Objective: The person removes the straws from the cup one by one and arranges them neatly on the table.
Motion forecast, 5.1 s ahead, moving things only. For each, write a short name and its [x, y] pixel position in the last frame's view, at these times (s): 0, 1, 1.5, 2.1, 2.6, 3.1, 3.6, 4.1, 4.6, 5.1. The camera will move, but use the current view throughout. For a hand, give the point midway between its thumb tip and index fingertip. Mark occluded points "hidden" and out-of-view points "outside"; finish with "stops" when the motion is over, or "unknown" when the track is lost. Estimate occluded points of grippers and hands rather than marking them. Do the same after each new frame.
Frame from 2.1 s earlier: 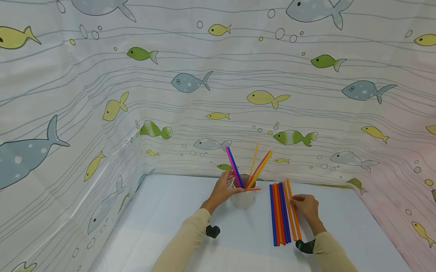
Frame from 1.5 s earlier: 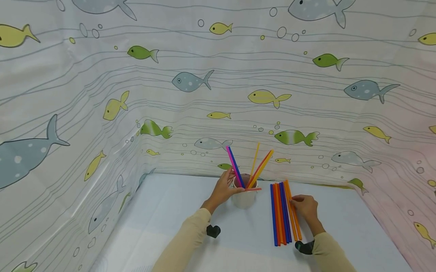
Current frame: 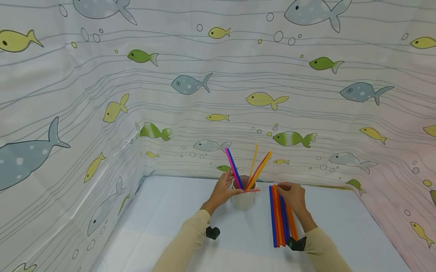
thick blue straw: [236, 169] [236, 169] [236, 169] [236, 169] [234, 169] [234, 169] [237, 162] [240, 153] [253, 142] [279, 147]
right hand: [274, 187] [241, 173] [236, 173] [234, 176] [234, 177] [233, 175] [235, 166] [236, 153] [250, 143] [277, 147]

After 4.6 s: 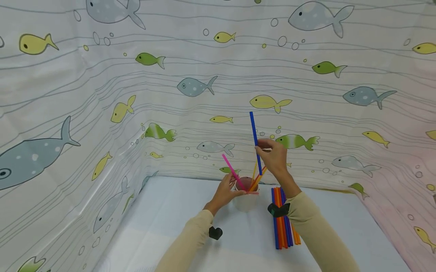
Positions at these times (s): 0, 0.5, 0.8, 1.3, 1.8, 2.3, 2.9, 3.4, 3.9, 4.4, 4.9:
thick blue straw: [256, 144] [283, 149] [293, 162] [299, 183] [299, 197] [300, 207] [299, 210] [299, 211] [298, 211] [291, 202] [291, 202]
right hand: [253, 144] [280, 149] [290, 160] [297, 179] [297, 194] [296, 203] [294, 207] [294, 207] [297, 204] [286, 190] [263, 176]

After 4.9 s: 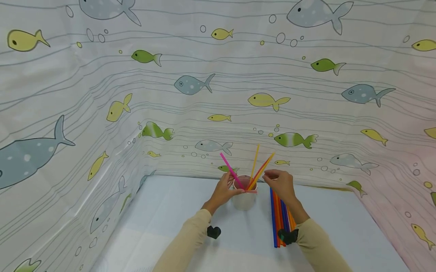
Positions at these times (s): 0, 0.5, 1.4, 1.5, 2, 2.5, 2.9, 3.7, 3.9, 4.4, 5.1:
thick pink straw: [232, 171] [232, 171] [231, 170] [231, 170] [231, 170] [231, 170] [233, 169] [242, 150] [247, 147] [267, 144] [295, 171]
right hand: [261, 175] [242, 174] [233, 176] [233, 176] [232, 177] [232, 176] [232, 173] [240, 152] [245, 147] [264, 144] [294, 168]

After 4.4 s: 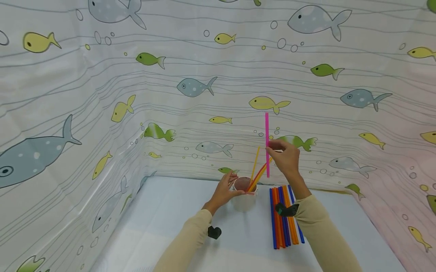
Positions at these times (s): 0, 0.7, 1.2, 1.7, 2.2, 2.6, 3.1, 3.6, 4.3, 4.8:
thick pink straw: [268, 145] [295, 172] [304, 194] [303, 206] [302, 212] stops
right hand: [264, 145] [293, 170] [301, 189] [300, 202] [299, 208] [298, 209] [297, 209] [290, 200] [246, 188] [236, 187]

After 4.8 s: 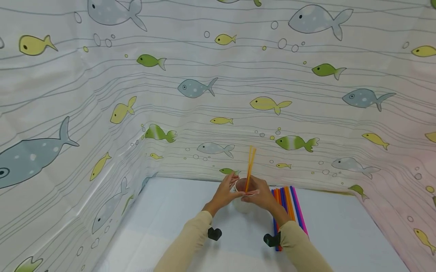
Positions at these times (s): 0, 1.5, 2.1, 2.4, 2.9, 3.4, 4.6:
thin coral-red straw: [251, 194] [251, 194] [251, 194] [251, 194] [251, 194] [244, 181] [240, 147]
left hand: [236, 182] [233, 183] [231, 184] [232, 184] [238, 187] [239, 189] [227, 146]

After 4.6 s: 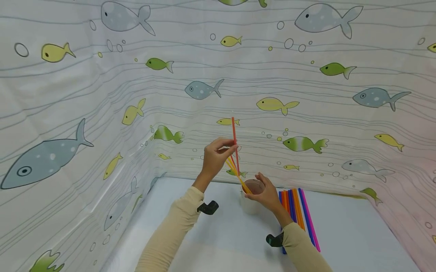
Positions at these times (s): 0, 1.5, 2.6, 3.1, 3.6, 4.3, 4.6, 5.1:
thin coral-red straw: [236, 147] [213, 206] [207, 209] [208, 209] [210, 210] [215, 211] stops
left hand: [232, 146] [211, 196] [206, 202] [207, 203] [205, 203] [213, 184] [224, 177] [231, 175]

